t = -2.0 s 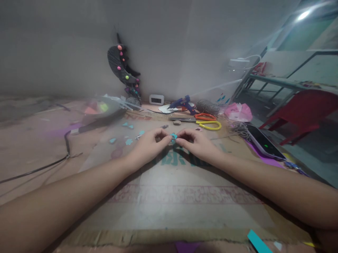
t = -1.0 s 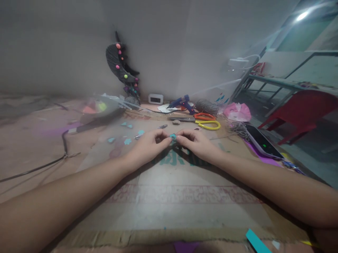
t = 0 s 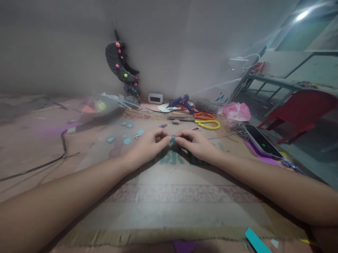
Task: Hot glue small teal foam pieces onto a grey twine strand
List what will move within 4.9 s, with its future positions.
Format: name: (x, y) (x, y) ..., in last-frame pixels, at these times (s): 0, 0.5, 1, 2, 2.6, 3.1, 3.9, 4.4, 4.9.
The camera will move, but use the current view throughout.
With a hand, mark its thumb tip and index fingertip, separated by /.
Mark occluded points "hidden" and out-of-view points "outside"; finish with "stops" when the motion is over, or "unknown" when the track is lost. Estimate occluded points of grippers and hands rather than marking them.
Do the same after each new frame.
teal foam flower piece: (173, 140) (173, 139) (173, 138) (173, 138) (173, 135) (170, 130) stops
pink thread snips: (193, 129) (193, 129) (193, 129) (193, 129) (188, 132) (185, 134) (185, 119) (183, 127) (182, 130)
left hand: (172, 137)/(170, 143) (173, 136)/(171, 142) (172, 137)/(171, 142) (172, 138)/(171, 142) (171, 134)/(169, 140) (168, 130)/(166, 135) stops
right hand: (174, 139)/(174, 144) (174, 139)/(175, 143) (174, 137)/(175, 143) (174, 139)/(173, 142) (177, 133)/(174, 136) (188, 133)/(183, 130) (190, 120)/(181, 116) (188, 128)/(178, 120) (188, 130)/(177, 123)

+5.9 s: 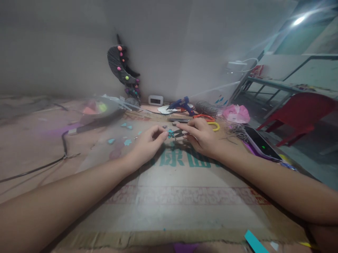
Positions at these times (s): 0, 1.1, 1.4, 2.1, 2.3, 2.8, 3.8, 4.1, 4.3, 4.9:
teal foam flower piece: (171, 134) (172, 135) (172, 135) (173, 137) (173, 139) (174, 141) (174, 140) (174, 138) (171, 135) (170, 133)
left hand: (168, 133)/(165, 138) (170, 135)/(166, 142) (171, 135)/(166, 143) (170, 134)/(167, 141) (171, 136)/(168, 143) (172, 140)/(169, 145) (173, 140)/(170, 144) (172, 139)/(170, 144) (169, 136)/(167, 142) (167, 135)/(165, 140)
right hand: (187, 133)/(176, 127) (185, 134)/(176, 132) (184, 135)/(176, 133) (183, 129)/(179, 125) (174, 142)/(174, 140) (174, 144)/(175, 145) (175, 140)/(176, 143) (177, 135)/(177, 142) (181, 132)/(176, 134) (182, 137)/(178, 132)

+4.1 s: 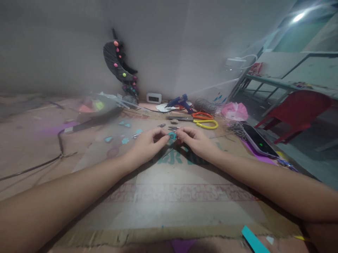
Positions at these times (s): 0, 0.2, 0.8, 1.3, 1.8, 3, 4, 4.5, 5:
teal foam flower piece: (173, 136) (170, 133) (168, 131) (168, 131) hidden (173, 137) (167, 130) stops
blue hot glue gun: (180, 101) (180, 101) (180, 101) (180, 101) (180, 101) (180, 101) (179, 102) (189, 90) (202, 127)
left hand: (170, 137)/(168, 142) (168, 134)/(165, 140) (166, 133)/(163, 138) (165, 132)/(163, 137) unknown
right hand: (175, 132)/(176, 139) (180, 130)/(175, 132) (181, 135)/(176, 130) (175, 138)/(173, 143) (171, 149)/(173, 152) (175, 135)/(175, 139) (179, 107)/(182, 107) (185, 100)/(185, 104) (193, 133)/(193, 135)

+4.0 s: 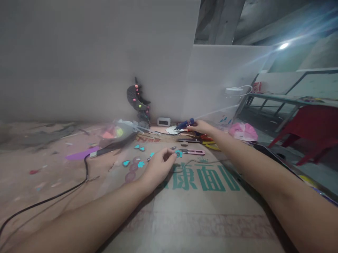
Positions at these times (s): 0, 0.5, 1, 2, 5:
blue hot glue gun: (186, 124) (195, 116) (212, 151) (208, 159) (208, 158)
right hand: (187, 129)/(190, 129) (192, 124)/(193, 127) (204, 157)/(205, 158) (200, 162)/(198, 160) (200, 159)/(198, 157)

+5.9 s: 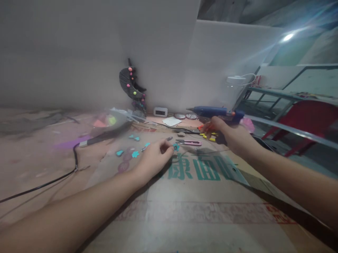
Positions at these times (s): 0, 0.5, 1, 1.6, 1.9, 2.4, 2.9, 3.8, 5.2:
teal foam flower piece: (176, 148) (176, 148) (172, 141) (175, 146) (177, 149) (177, 150) (179, 153) (181, 157) (180, 158)
blue hot glue gun: (215, 114) (182, 112) stops
left hand: (173, 148)/(171, 153) (173, 148)/(171, 153) (169, 141)/(168, 146) (172, 145)/(170, 150) (174, 149)/(172, 153) (174, 149)/(172, 154) (175, 152)/(174, 157) (177, 157)/(176, 160) (178, 158)/(178, 150)
right hand: (210, 116)/(202, 129) (180, 117)/(183, 118) unknown

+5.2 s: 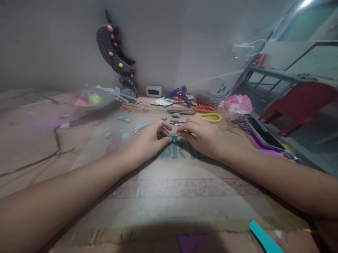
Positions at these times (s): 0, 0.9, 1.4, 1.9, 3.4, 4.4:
teal foam flower piece: (174, 138) (175, 139) (175, 141) (174, 134) stops
left hand: (172, 139)/(172, 131) (173, 139)/(178, 139) (174, 138)/(176, 141) (171, 133)/(172, 135) (173, 131)/(174, 134) (173, 128)/(173, 133)
right hand: (179, 131)/(178, 135) (176, 136)/(175, 137) (176, 136)/(174, 137) (179, 132)/(173, 127) (173, 129)/(176, 132) (173, 130)/(176, 133)

